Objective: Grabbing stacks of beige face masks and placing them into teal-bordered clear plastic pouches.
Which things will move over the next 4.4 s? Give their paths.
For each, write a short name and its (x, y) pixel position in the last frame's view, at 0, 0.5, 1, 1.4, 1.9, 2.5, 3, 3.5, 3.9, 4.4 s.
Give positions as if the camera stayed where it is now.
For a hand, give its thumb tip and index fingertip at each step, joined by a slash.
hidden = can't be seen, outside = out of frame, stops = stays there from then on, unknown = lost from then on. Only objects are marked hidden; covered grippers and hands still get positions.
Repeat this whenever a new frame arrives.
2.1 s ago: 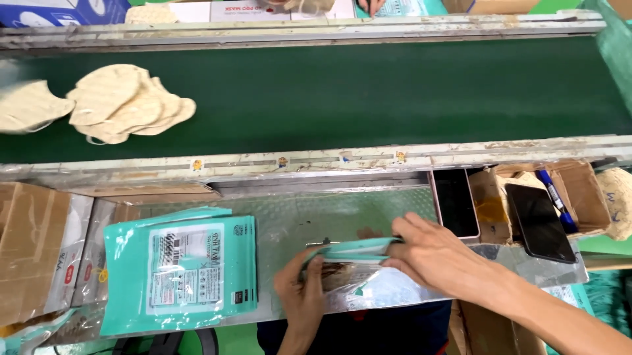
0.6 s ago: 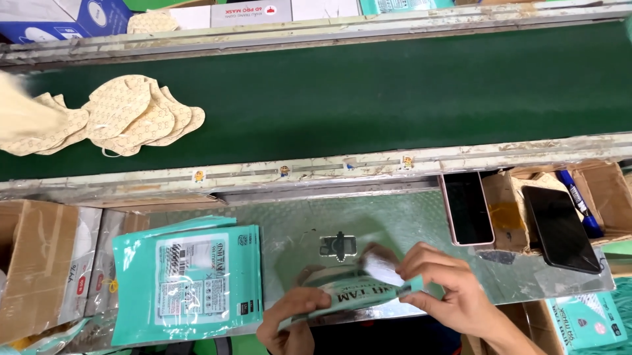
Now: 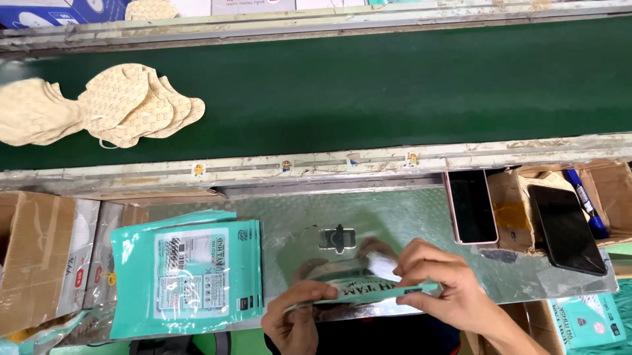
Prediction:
teal-bordered pouch filled with masks: (360, 292) (363, 290) (371, 275) (356, 289) (352, 286) (360, 281) (365, 278) (364, 269) (370, 266) (353, 259)
left hand: (306, 302)/(313, 291) (317, 295)/(326, 287) (333, 281)/(334, 276) (345, 302)/(348, 287) (354, 301)/(350, 293) (343, 292)/(339, 291) (340, 291)/(334, 286) (315, 275)/(320, 271) (315, 262)/(316, 245) (382, 283)/(395, 287)
right hand: (399, 306)/(405, 292) (392, 301)/(393, 292) (402, 281)/(397, 260) (373, 308)/(364, 284) (372, 305)/(367, 293) (391, 293)/(392, 274) (403, 289)/(406, 272) (420, 282)/(425, 266) (413, 280)/(404, 259) (403, 285)/(396, 278)

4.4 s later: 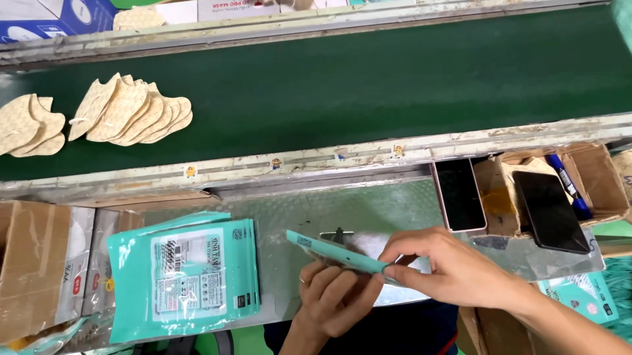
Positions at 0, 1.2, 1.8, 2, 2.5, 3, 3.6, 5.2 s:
teal-bordered pouch filled with masks: (341, 253) (336, 252) (329, 250) (335, 246) (337, 257) (354, 257) (357, 268) outside
left hand: (370, 275)/(381, 278) (378, 277)/(377, 273) (375, 266)/(365, 269) (361, 278)/(362, 266) (362, 279)/(354, 261) (335, 273)/(318, 256) (353, 274)/(350, 269) unknown
right hand: (389, 275)/(382, 269) (390, 275)/(384, 266) (379, 267)/(373, 257) (379, 265)/(371, 252) (385, 269)/(371, 254) (395, 270)/(383, 256) (385, 276)/(385, 263) outside

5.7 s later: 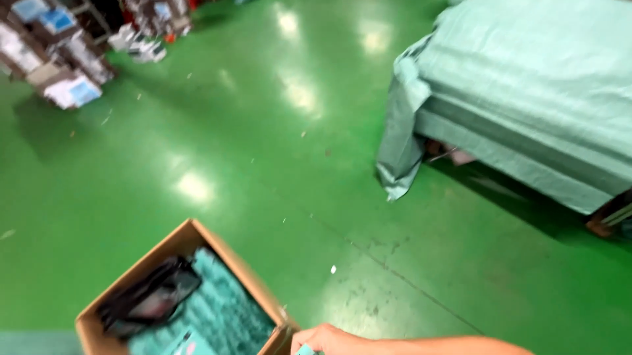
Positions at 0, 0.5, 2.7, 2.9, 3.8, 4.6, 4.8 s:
teal-bordered pouch filled with masks: (305, 350) outside hidden hidden hidden hidden hidden

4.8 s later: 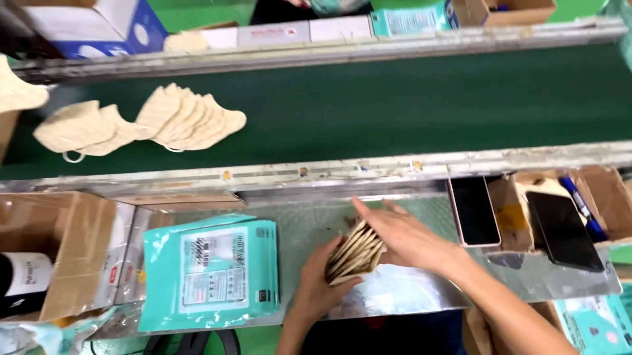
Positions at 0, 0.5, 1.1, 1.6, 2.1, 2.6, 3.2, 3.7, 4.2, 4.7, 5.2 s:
stack of beige face masks: (355, 253) (363, 246) (357, 239) (363, 239) (358, 245) (348, 265) (360, 234) (380, 244) (338, 268) (308, 270) (272, 280)
left hand: (358, 279)/(336, 236) (371, 268)/(342, 231) (370, 261)/(335, 227) (371, 263)/(339, 227) (366, 263)/(339, 236) (346, 279)/(338, 256) (261, 289)/(235, 269) (251, 279)/(231, 271) (253, 271)/(238, 259) (244, 279)/(239, 280) (244, 297)/(239, 280)
right hand: (379, 253)/(355, 199) (382, 287)/(373, 192) (370, 262)/(362, 198) (382, 272)/(375, 196) (367, 280)/(370, 212) (343, 287)/(329, 210) (362, 246)/(354, 225) (380, 249)/(386, 245) (340, 274)/(336, 259) (309, 273)/(305, 255) (273, 288)/(267, 264)

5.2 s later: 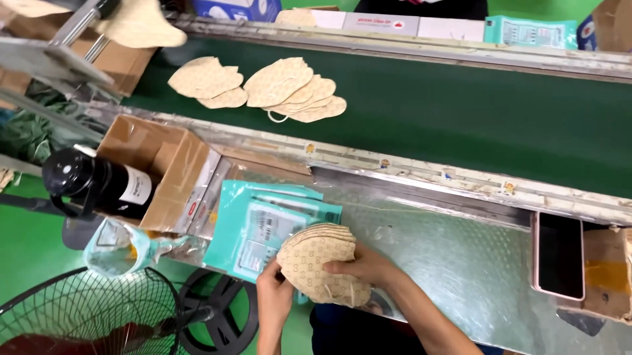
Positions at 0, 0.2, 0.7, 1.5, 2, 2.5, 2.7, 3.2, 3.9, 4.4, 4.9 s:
stack of beige face masks: (323, 262) (328, 263) (335, 261) (347, 260) (356, 274) (362, 278) (361, 275) (360, 266) (355, 269) (357, 259) (368, 265)
teal-bordered clear plastic pouch: (275, 240) (274, 236) (275, 235) (269, 253) (279, 236) (292, 217) (293, 217) (288, 214) (296, 209) (301, 201) (307, 204)
left hand: (298, 268)/(297, 251) (301, 266)/(298, 250) (292, 255)/(288, 254) (316, 255)/(311, 251) (329, 257)/(327, 234) (340, 256)/(340, 233) (338, 250)/(336, 233) (335, 248)/(335, 240) (334, 257)/(333, 248) (330, 253)/(314, 232) (342, 263)/(329, 241)
right hand: (327, 269)/(324, 246) (330, 269)/(329, 243) (339, 264)/(339, 247) (346, 264)/(345, 255) (348, 284)/(346, 258) (355, 284)/(352, 256) (352, 272)/(349, 251) (354, 265)/(352, 246) (358, 261)/(352, 242) (363, 249)/(356, 236) (369, 262)/(365, 242)

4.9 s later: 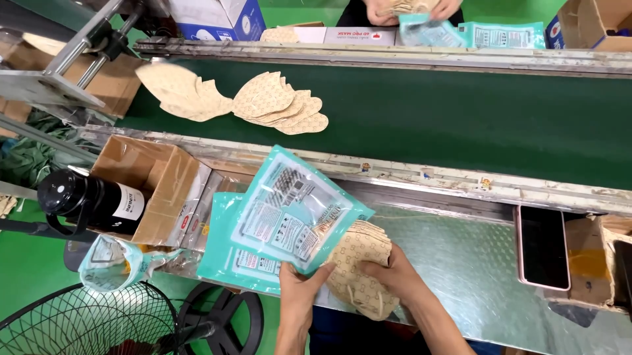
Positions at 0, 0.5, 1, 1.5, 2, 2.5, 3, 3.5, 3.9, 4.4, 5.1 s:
stack of beige face masks: (359, 266) (363, 272) (361, 272) (362, 275) (361, 271) (356, 280) (348, 281) (346, 280) (335, 255) (346, 229) (366, 193)
teal-bordered clear plastic pouch: (297, 210) (305, 211) (305, 229) (307, 241) (304, 228) (303, 224) (295, 223) (295, 229) (311, 217) (325, 212) (353, 201)
left hand: (333, 266)/(319, 245) (337, 267)/(330, 249) (339, 271)/(332, 260) (340, 280)/(313, 264) (337, 252)/(331, 237) (338, 254)/(334, 238) (341, 256)/(339, 246) (337, 255)/(335, 251) (342, 268)/(341, 260) (315, 259)/(320, 253) (354, 276)/(357, 267)
right hand: (360, 263)/(355, 244) (362, 267)/(356, 251) (364, 263)/(362, 247) (362, 254)/(358, 250) (361, 254)/(357, 247) (353, 261)/(343, 255) (348, 263)/(339, 254) (350, 246)/(343, 259) (351, 273)/(343, 254) (354, 262)/(348, 253) (352, 235)/(355, 219)

